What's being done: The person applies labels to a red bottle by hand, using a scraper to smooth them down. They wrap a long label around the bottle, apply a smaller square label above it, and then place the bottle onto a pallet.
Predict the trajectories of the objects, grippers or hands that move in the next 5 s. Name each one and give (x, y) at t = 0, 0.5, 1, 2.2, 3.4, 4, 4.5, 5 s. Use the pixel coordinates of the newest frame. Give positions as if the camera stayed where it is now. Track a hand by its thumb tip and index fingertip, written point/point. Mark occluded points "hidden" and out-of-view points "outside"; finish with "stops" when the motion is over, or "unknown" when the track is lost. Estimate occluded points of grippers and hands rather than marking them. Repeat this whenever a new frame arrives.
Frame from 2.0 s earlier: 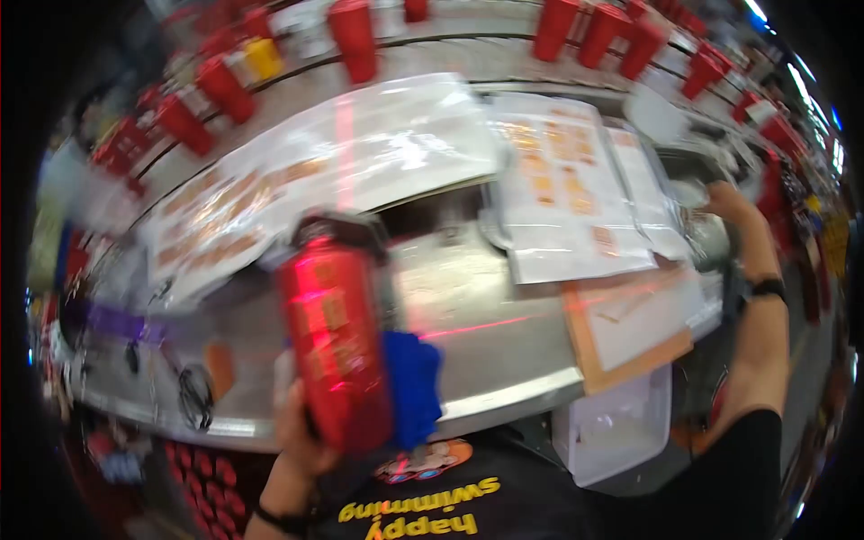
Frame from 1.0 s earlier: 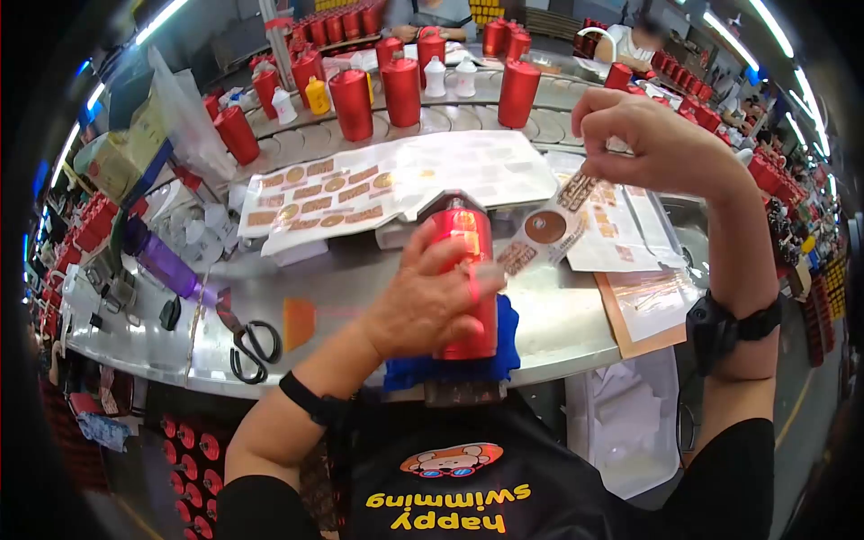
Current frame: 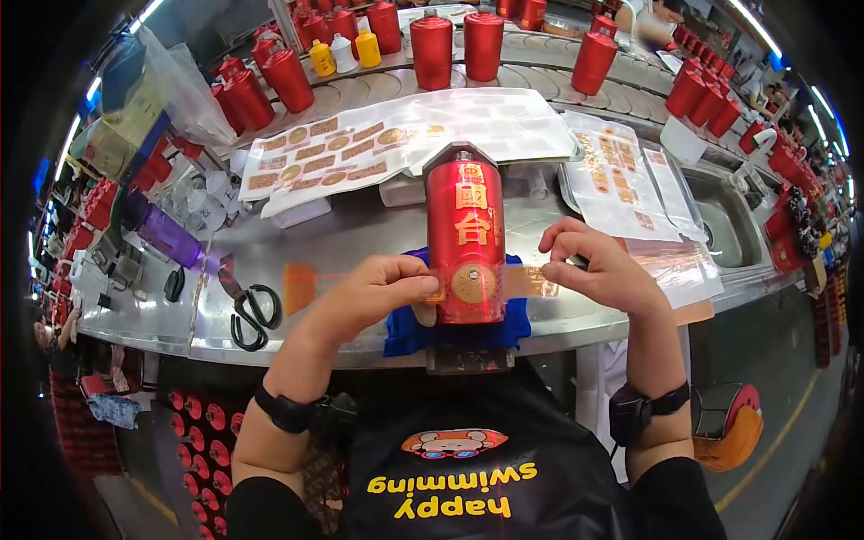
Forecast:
dark green scraper: (578, 262) (570, 261) (565, 261) hidden hidden (554, 326) (534, 339) (531, 338)
left hand: (435, 286)/(436, 301) (436, 267)/(435, 288) (439, 269)/(436, 288) (456, 299)/(425, 222) (454, 300)/(424, 226) (473, 327)/(476, 297) (477, 324)/(478, 297) (482, 330)/(483, 302)
right hand: (546, 275)/(562, 274) (538, 269)/(553, 272) (533, 269)/(549, 271) (493, 305)/(505, 224) (496, 306)/(505, 224) (562, 319)/(542, 284) (541, 329)/(527, 297) (536, 331)/(524, 296)

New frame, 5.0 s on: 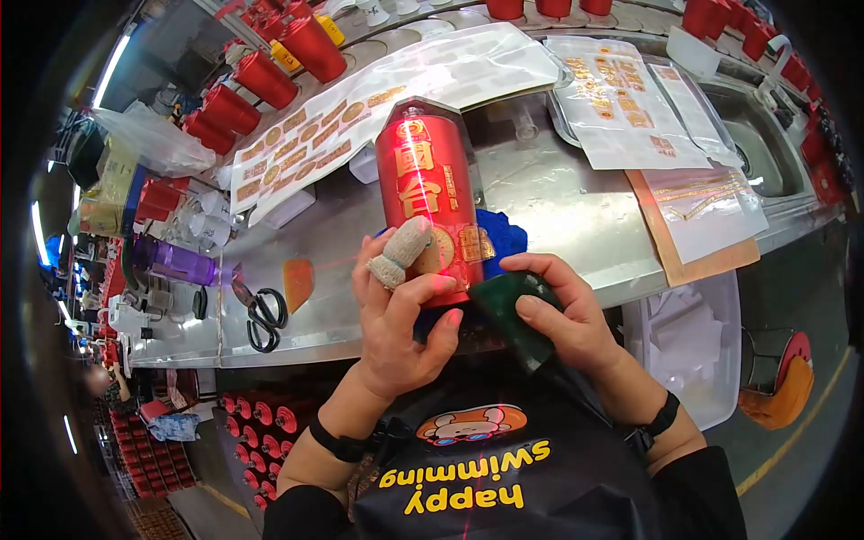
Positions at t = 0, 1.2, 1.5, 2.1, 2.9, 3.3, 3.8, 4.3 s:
red bottle with gold characters: (429, 207) (427, 208) (421, 209) (414, 209) (417, 208) (407, 210) (414, 210) (415, 209)
dark green scraper: (516, 315) hidden hidden (495, 253) (497, 199) hidden hidden hidden
left hand: (454, 312)/(443, 281) (442, 307)/(392, 243) (435, 302)/(381, 232) (419, 297)/(379, 222) (452, 305)/(379, 222) (382, 265)/(368, 211) (394, 239)/(393, 204) (422, 240)/(390, 203)
right hand: (520, 306)/(505, 263) (516, 306)/(466, 277) (500, 307)/(464, 263) (502, 286)/(479, 244) (502, 209)/(483, 166) (461, 289)/(445, 220) (458, 303)/(442, 227) (457, 303)/(437, 225)

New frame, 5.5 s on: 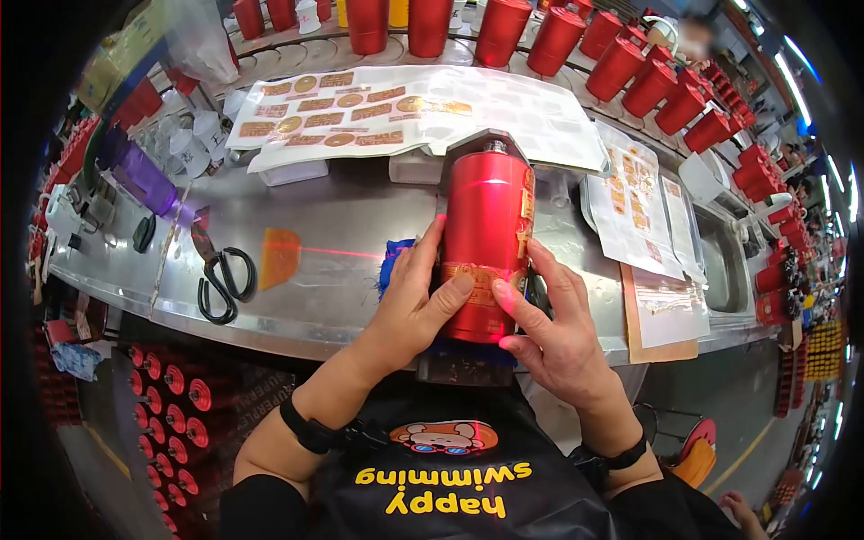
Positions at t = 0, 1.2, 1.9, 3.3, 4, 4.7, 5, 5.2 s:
red bottle with gold characters: (486, 243) (478, 245) (493, 245) (510, 243) (501, 245) stops
long gold label with round emblem: (485, 285) (473, 284) (477, 285) (507, 287) (495, 289) (501, 288) stops
dark green scraper: hidden (530, 287) (547, 295) (577, 255) (566, 266) (566, 269) stops
left hand: (465, 280)/(441, 222) (459, 340)/(424, 266) (482, 342)/(440, 246) (504, 289)/(509, 260) (445, 269)/(445, 266) (490, 270)/(457, 216) (485, 270)/(455, 216) (493, 270)/(460, 210)
right hand: (502, 342)/(496, 288) (499, 333)/(496, 288) (514, 338)/(516, 289) (573, 257)/(553, 227) (548, 299)/(542, 286) (540, 303)/(544, 292) (538, 304)/(539, 292) (546, 300)/(545, 286)

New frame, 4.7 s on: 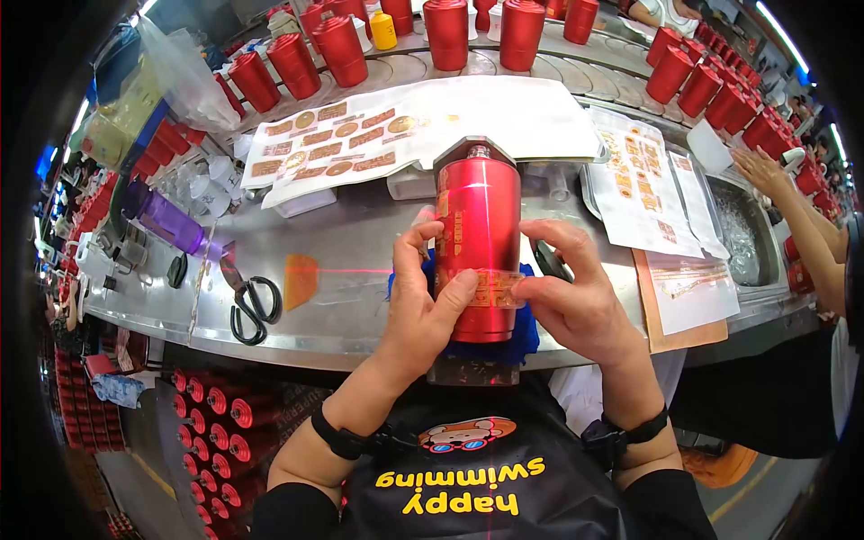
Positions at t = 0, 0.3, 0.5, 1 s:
dark green scraper: (549, 262) (547, 265) (548, 267) (531, 298)
right hand: (529, 299)/(528, 287) (528, 299)/(524, 288) (537, 295)/(530, 281) (539, 286)/(537, 262)

